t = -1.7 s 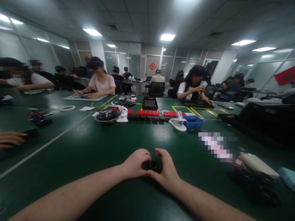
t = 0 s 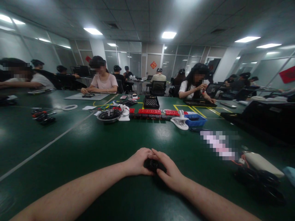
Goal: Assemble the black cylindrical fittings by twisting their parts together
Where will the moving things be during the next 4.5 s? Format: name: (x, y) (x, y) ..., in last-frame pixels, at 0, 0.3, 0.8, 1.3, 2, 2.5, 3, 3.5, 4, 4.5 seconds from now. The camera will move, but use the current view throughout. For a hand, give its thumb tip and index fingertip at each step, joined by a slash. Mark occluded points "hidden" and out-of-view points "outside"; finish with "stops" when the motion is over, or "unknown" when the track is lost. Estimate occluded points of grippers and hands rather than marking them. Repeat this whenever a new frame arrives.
left hand: (154, 175)/(156, 160) (154, 174)/(154, 162) (154, 172)/(154, 162) (153, 173)/(156, 159) (155, 173)/(154, 162) (154, 174)/(154, 160) (154, 175)/(152, 162) (154, 174)/(149, 163) (155, 174)/(151, 164) (155, 174)/(149, 164)
right hand: (159, 170)/(152, 151) (156, 165)/(155, 147) (153, 167)/(154, 149) (158, 168)/(153, 150) (155, 166)/(157, 148) (159, 166)/(156, 146) (156, 164)/(158, 148) (158, 166)/(157, 149) (156, 164)/(158, 150) (159, 165)/(156, 152)

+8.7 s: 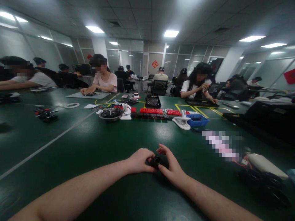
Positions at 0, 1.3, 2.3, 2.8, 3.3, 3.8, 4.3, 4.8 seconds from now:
right hand: (161, 165)/(160, 146) (157, 165)/(159, 147) (157, 165)/(159, 148) (162, 168)/(157, 149) (156, 166)/(158, 148) (161, 166)/(158, 148) (155, 167)/(157, 148) (159, 165)/(158, 147)

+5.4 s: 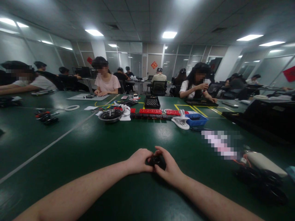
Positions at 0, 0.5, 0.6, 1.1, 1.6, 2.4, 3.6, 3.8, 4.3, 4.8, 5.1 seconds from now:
black fitting ring nut: (159, 161) (159, 161) (159, 161) (159, 160) (160, 161) (160, 160) (159, 160) (159, 160) (159, 160) (160, 159) (164, 151)
right hand: (159, 166)/(156, 147) (156, 165)/(158, 147) (155, 165)/(157, 147) (159, 166)/(156, 148) (156, 165)/(158, 148) (156, 164)/(158, 148) (154, 166)/(157, 149) (159, 165)/(157, 149) (153, 167)/(155, 151) (154, 163)/(156, 155) (162, 156)/(164, 147)

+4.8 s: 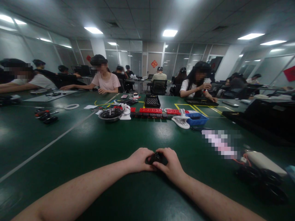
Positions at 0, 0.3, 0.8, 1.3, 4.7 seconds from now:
black fitting ring nut: (160, 158) (164, 150) (167, 151) (169, 159) (168, 161)
left hand: (156, 170)/(150, 162) (156, 171)/(154, 161) (156, 172)/(155, 160) (156, 168)/(154, 157) unknown
right hand: (155, 163)/(156, 154) (163, 155)/(164, 146) (167, 156)/(166, 148) (168, 165)/(166, 154) (192, 167)/(187, 152)

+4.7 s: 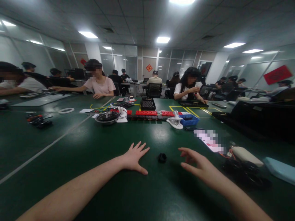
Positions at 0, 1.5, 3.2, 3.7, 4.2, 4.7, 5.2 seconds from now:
black fitting ring nut: (162, 158) outside hidden hidden hidden hidden hidden
black cylindrical fitting: hidden hidden hidden hidden hidden (234, 161) (243, 165)
right hand: (183, 161)/(179, 149) (276, 171)/(289, 175) unknown

